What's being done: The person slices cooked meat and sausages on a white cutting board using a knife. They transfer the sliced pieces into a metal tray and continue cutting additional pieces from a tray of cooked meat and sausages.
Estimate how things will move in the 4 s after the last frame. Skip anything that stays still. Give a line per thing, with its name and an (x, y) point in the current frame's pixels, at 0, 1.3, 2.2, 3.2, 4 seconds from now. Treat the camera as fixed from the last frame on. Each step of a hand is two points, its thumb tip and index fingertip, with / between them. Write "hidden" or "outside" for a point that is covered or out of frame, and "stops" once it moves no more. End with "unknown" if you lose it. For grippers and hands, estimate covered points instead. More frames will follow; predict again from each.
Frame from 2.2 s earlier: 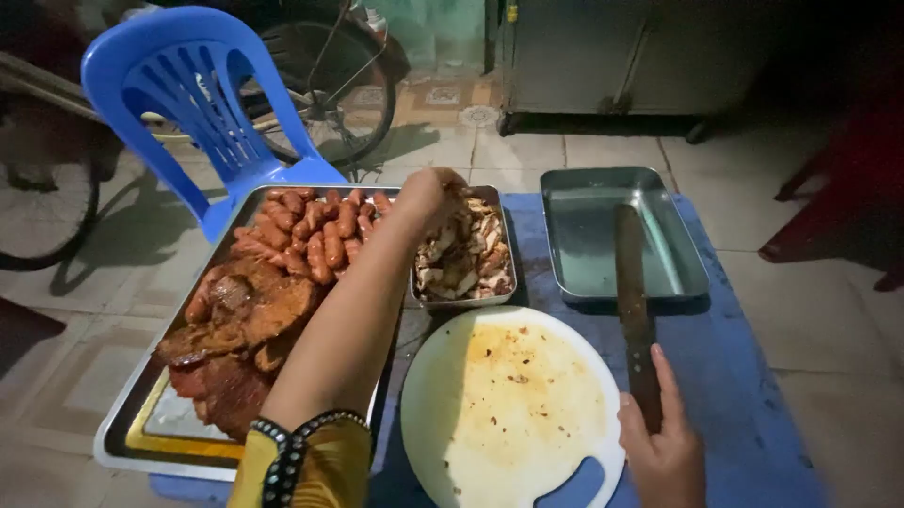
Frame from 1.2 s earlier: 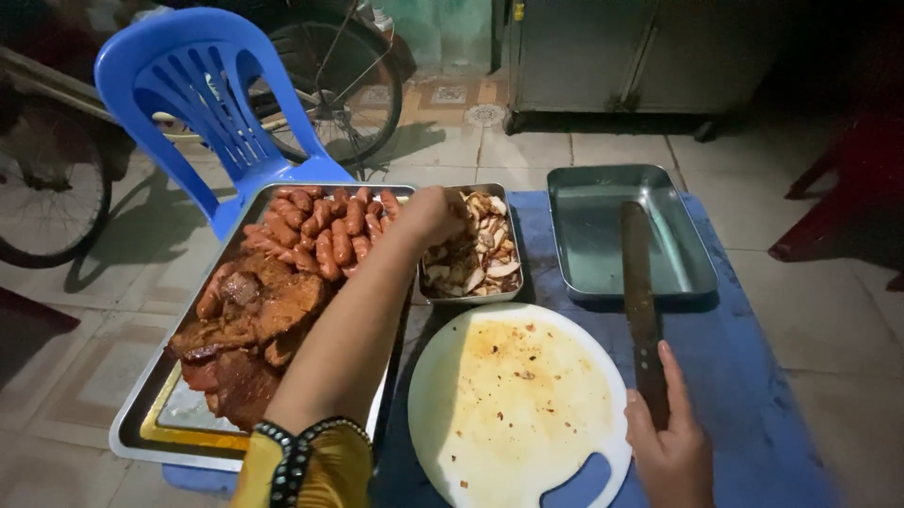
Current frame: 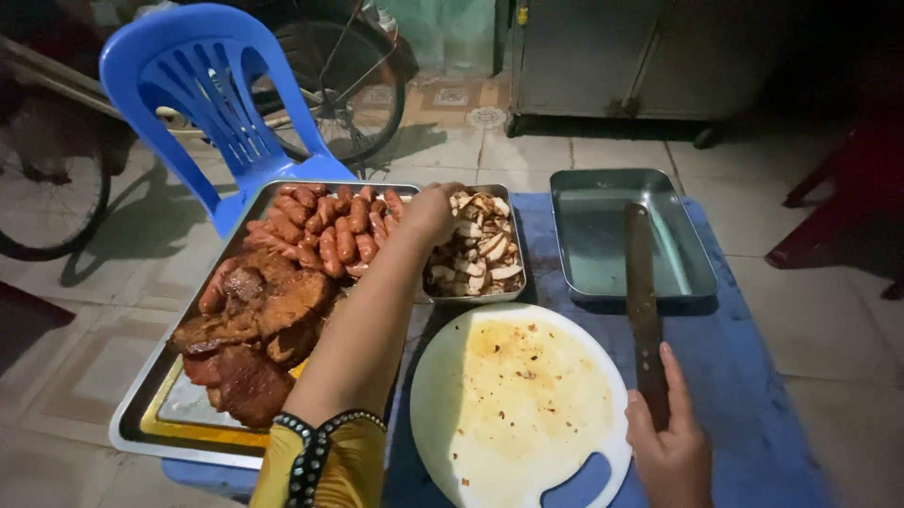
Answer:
long kitchen knife with dark handle: (641, 303) (658, 287) (667, 302) hidden (654, 302)
large flat browned pork cutlet: (278, 298) (298, 290) (263, 293) (264, 303) (264, 303)
left hand: (460, 213)/(463, 188) (238, 315)/(222, 303) (274, 277)/(247, 269) (229, 340)/(228, 338) (218, 351)/(210, 356)
right hand: (635, 397)/(667, 348) (648, 384)/(682, 336) (648, 392)/(687, 343) unknown

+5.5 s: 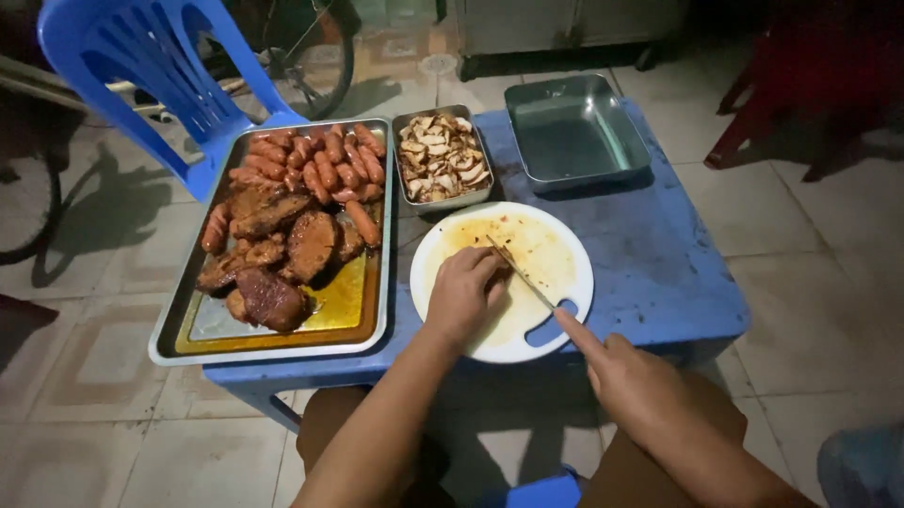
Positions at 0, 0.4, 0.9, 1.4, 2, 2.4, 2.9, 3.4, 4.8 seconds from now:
long kitchen knife with dark handle: (531, 286) (532, 284) (529, 284) (536, 293) (539, 277) (521, 274) (536, 295) (531, 290) (503, 261)
right hand: (592, 364)/(559, 309) (586, 357)/(553, 304) (596, 360)/(556, 310) (609, 385)/(566, 320) (604, 361)/(568, 306) (582, 341)/(544, 295) (611, 371)/(569, 316) (597, 362)/(558, 310) (563, 334)/(528, 287)

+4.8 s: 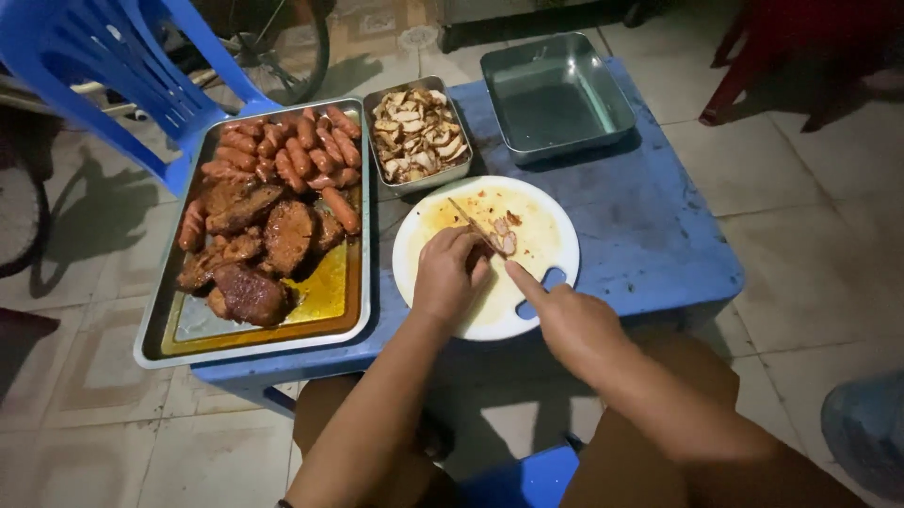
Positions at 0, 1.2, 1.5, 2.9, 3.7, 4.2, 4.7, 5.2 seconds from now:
long kitchen knife with dark handle: (487, 240) (515, 267) (493, 248) (513, 273) (518, 278) (515, 274) (482, 246) (513, 278)
right hand: (554, 311)/(515, 265) (581, 331)/(545, 279) (557, 318)/(520, 271) (578, 350)/(541, 290) (591, 352)/(549, 297) (578, 343)/(542, 288) (565, 324)/(503, 267) (575, 360)/(543, 296)

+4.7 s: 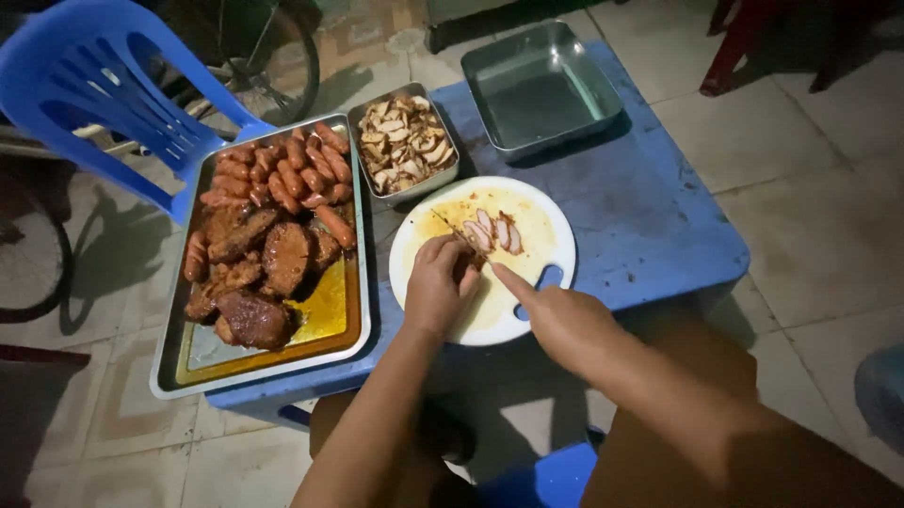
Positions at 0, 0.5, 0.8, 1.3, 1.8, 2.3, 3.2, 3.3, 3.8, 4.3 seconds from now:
long kitchen knife with dark handle: (473, 247) (506, 277) (468, 247) (503, 279) (501, 270) (462, 246) (517, 253) (517, 251) (515, 259) (510, 261)
left hand: (473, 268)/(467, 245) (471, 266)/(468, 248) (470, 269)/(466, 253) (469, 270)/(464, 252) (469, 271)/(461, 253) (468, 269)/(461, 254) (495, 243)/(496, 236) (492, 227)/(491, 223) (469, 266)/(437, 250) (470, 280)/(462, 260)
right hand: (563, 319)/(497, 266) (576, 354)/(538, 292) (541, 311)/(496, 266) (576, 344)/(533, 292) (573, 336)/(536, 286) (533, 310)/(490, 267) (589, 285)/(539, 254) (591, 287)/(543, 252) (565, 316)/(555, 277) (552, 313)/(544, 271)

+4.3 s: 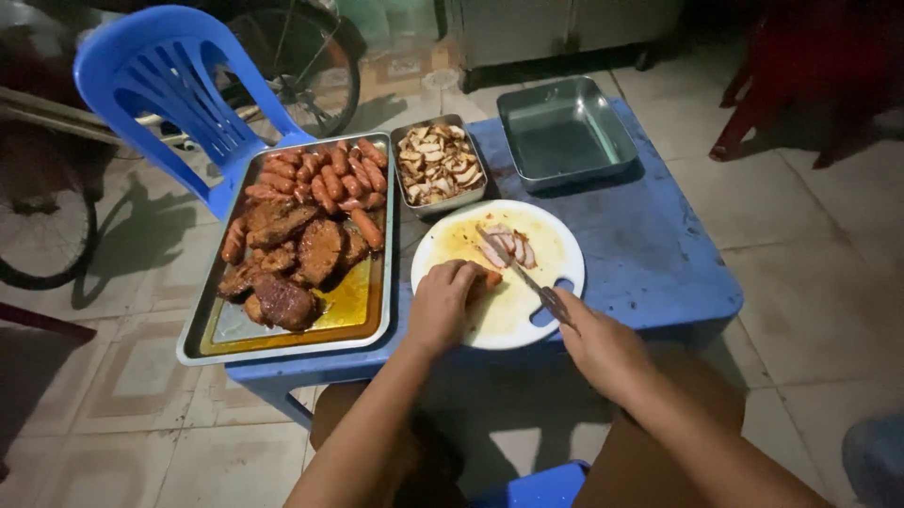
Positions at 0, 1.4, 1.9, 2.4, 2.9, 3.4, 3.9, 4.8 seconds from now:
long kitchen knife with dark handle: (525, 278) (515, 291) (484, 275) (511, 304) (511, 296) (482, 280) (514, 293) (512, 302)
right hand: (560, 329)/(555, 291) (557, 359)/(540, 315) (530, 341)/(507, 300) (557, 372)/(537, 324) (558, 365)/(538, 319) (533, 348)/(508, 308) (569, 367)/(546, 318) (569, 377)/(545, 324)

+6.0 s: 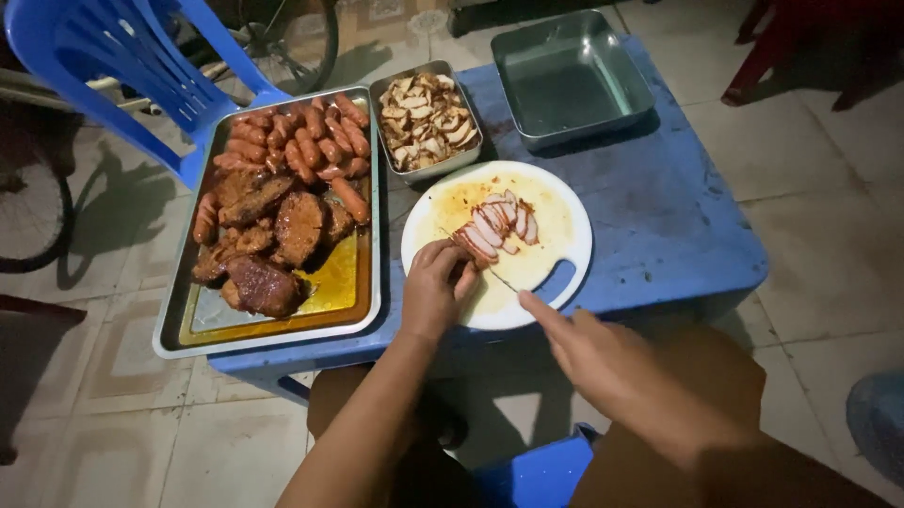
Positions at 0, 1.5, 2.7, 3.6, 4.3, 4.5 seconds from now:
long kitchen knife with dark handle: (493, 274) (503, 276) (512, 285) (509, 286) (513, 266) (505, 283)
right hand: (551, 342)/(524, 294) (575, 353)/(544, 295) (579, 372)/(547, 307) (577, 365)/(543, 304) (573, 342)/(543, 286) (577, 365)/(541, 302)

